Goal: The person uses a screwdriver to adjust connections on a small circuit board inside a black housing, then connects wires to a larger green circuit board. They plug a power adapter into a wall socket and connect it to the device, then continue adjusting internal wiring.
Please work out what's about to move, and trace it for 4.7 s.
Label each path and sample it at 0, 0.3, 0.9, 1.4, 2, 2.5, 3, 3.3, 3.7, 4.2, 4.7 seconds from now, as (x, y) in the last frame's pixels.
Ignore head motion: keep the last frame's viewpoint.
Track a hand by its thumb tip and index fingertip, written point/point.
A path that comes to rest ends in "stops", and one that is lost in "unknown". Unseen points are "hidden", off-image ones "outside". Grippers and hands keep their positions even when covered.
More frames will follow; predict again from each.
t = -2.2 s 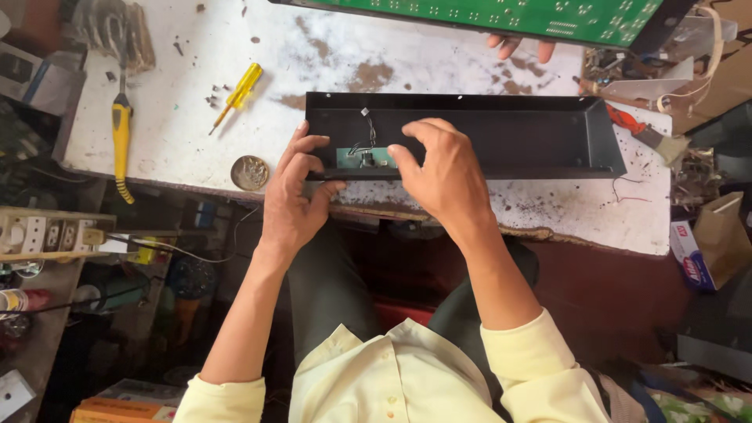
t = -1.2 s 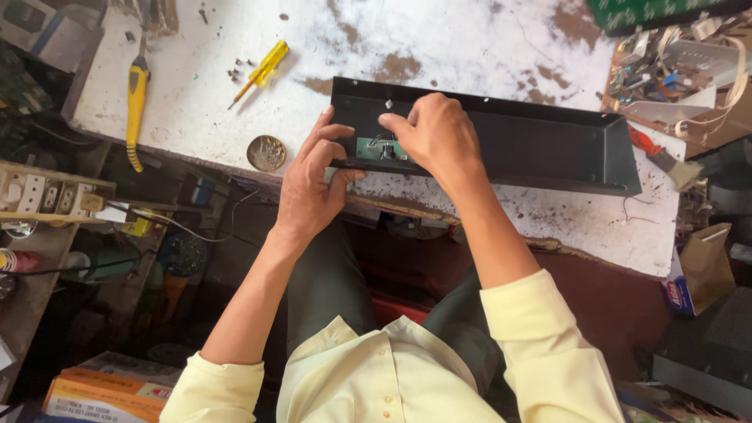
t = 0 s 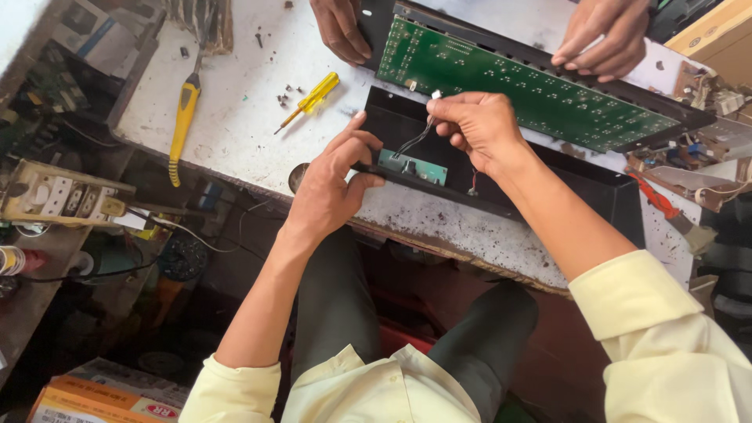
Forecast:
black metal housing: (505, 182) (501, 177) (485, 173) (482, 180) (488, 176) (498, 195) stops
wire with white connector: (428, 120) (421, 118) (419, 117) (414, 122) (416, 130) (422, 130) (411, 154) (409, 137) (410, 135) (415, 138) (417, 139)
left hand: (381, 179)/(365, 163) (390, 177)/(377, 152) (378, 153)/(375, 129) (368, 191)/(362, 180) (376, 187)/(369, 169) (408, 130)/(411, 117) (407, 142)/(406, 142) (402, 127)/(397, 130) (378, 123)/(367, 91) (390, 135)/(382, 100) (388, 133)/(384, 99)
right hand: (430, 106)/(432, 108) (422, 102)/(426, 108) (422, 108)/(424, 114) (420, 107)/(421, 113) (425, 113)/(423, 115) (430, 135)/(432, 132) (416, 155)/(412, 152) (414, 147)/(413, 148) (409, 142)/(413, 149) (408, 142)/(419, 156) (409, 143)/(418, 159)

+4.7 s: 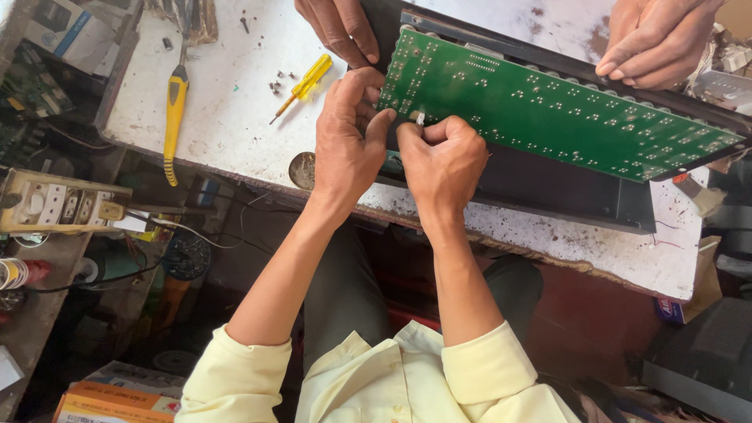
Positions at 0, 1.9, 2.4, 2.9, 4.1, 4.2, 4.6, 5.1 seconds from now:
wire with white connector: (419, 120) (397, 111) stops
black power adapter: hidden hidden hidden hidden (255, 266) (266, 239) (346, 232) (346, 275)
white charger with cable: (130, 221) (130, 221) (130, 221) (130, 221) (130, 221) (130, 221) (130, 221) (134, 192)
left hand: (388, 116)/(383, 79) outside unknown

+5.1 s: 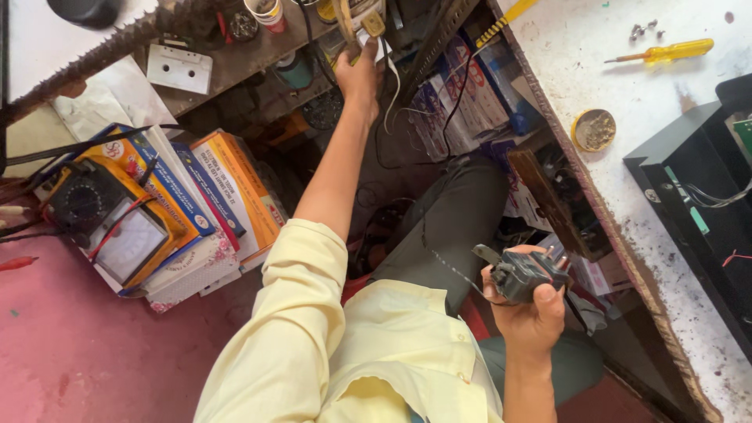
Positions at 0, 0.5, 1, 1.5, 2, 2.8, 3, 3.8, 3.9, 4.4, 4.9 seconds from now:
black power adapter: (526, 274) (517, 264) (514, 263) (493, 259) (478, 249) (481, 253) (480, 253) (475, 249) (470, 250) (460, 243) (462, 248)
white charger with cable: (376, 47) (377, 53) (388, 57) (413, 51) outside outside outside outside outside outside (405, 13)
left hand: (372, 42)/(368, 46) (368, 44)/(372, 49) (382, 60)/(383, 56) (403, 41)/(412, 40) (403, 17)/(409, 8) outside outside (418, 2)/outside outside (432, 1)/(431, 6) (393, 25)/(404, 41)
right hand: (550, 290)/(519, 254) (539, 276)/(505, 245) (534, 271)/(504, 245) (513, 268)/(485, 245) (497, 255)/(470, 237) (500, 258)/(476, 240) (497, 259)/(474, 240) (490, 256)/(467, 239) (488, 255)/(464, 238) (475, 246)/(456, 231) (477, 253)/(461, 235)

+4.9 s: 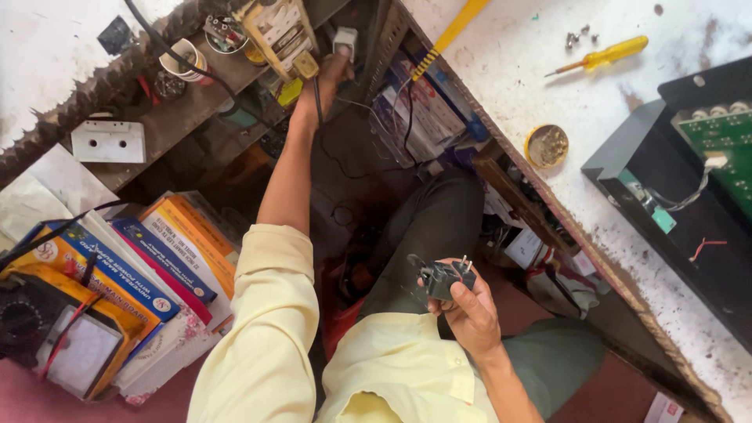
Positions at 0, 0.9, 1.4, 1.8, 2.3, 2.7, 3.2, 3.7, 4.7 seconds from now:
black power adapter: (445, 280) (370, 123) (378, 120) (386, 141) (388, 138) (369, 125) (415, 235) (422, 251) (376, 136)
white charger with cable: (344, 42) (372, 89) (361, 79) (374, 93) (375, 88) (350, 88) (392, 103) hidden hidden
beige plug with black cord: (305, 66) (305, 66) (305, 66) (305, 66) (327, 103) hidden hidden hidden hidden
left hand: (335, 54)/(350, 67) (366, 101)/(364, 114) (368, 114)/(352, 132) (319, 76)/(326, 57) (321, 95)/(327, 94) (341, 82)/(351, 81) (400, 96)/(387, 82) (447, 81)/(451, 59) (363, 143)/(360, 123)
right hand: (460, 284)/(442, 264) (384, 120)/(368, 106) (395, 114)/(372, 99) (398, 137)/(374, 118) (397, 144)/(369, 117) (371, 136)/(351, 116) (417, 236)/(403, 222) (426, 254)/(414, 239) (374, 149)/(390, 117)

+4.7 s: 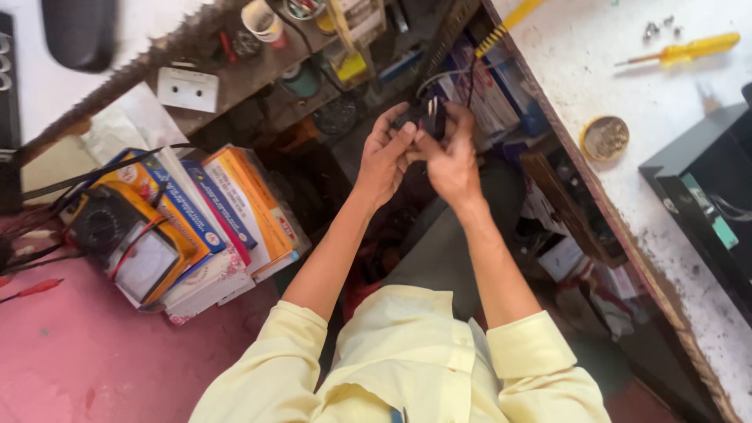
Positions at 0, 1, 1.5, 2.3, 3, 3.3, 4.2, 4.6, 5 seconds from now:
black power adapter: (425, 119) (371, 71) (369, 66) (378, 68) (388, 71) stops
left hand: (411, 125)/(410, 106) (365, 65)/(363, 68) (358, 60)/(363, 66) (397, 151)/(381, 145) (352, 98)/(354, 92) (337, 84)/(343, 75) (476, 200)/(472, 202) (659, 375)/(630, 396) (655, 342)/(649, 327)
right hand: (421, 132)/(441, 103) (438, 190)/(434, 178) (447, 200)/(443, 189) (446, 231)/(443, 217) outside/(490, 375) outside outside outside (634, 368)/(655, 352)

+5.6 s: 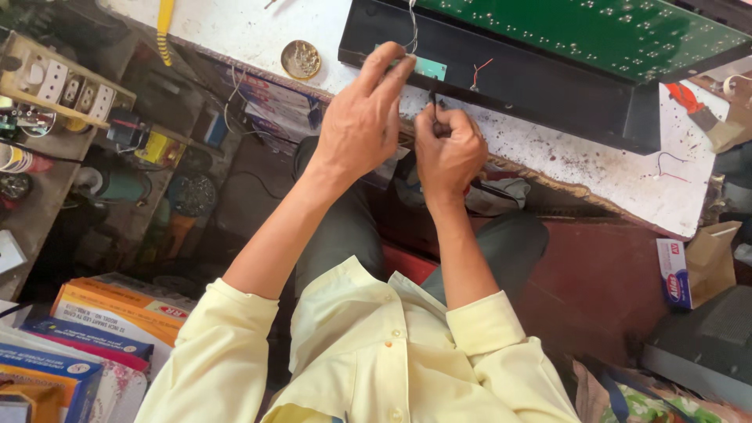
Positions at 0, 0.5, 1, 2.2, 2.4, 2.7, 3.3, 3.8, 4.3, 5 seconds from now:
yellow screwdriver: outside outside outside outside outside outside (344, 181) (637, 215) (666, 204) (623, 167)
left hand: (393, 102)/(407, 58) (424, 103)/(432, 80) (429, 86)/(437, 75) (254, 37)/(239, 19) (269, 23)/(250, 11) (256, 9)/(251, 12) (299, 199)/(297, 200) (348, 156)/(345, 177) (412, 178)/(393, 202) (407, 151)/(394, 152)
right hand: (428, 107)/(434, 118) (425, 109)/(434, 125) (426, 105)/(438, 116) (493, 138)/(489, 153) (494, 139)/(489, 154) (494, 143)/(494, 157) (358, 184)/(362, 156) (623, 211)/(642, 210) (656, 192)/(669, 193) (539, 165)/(543, 166)

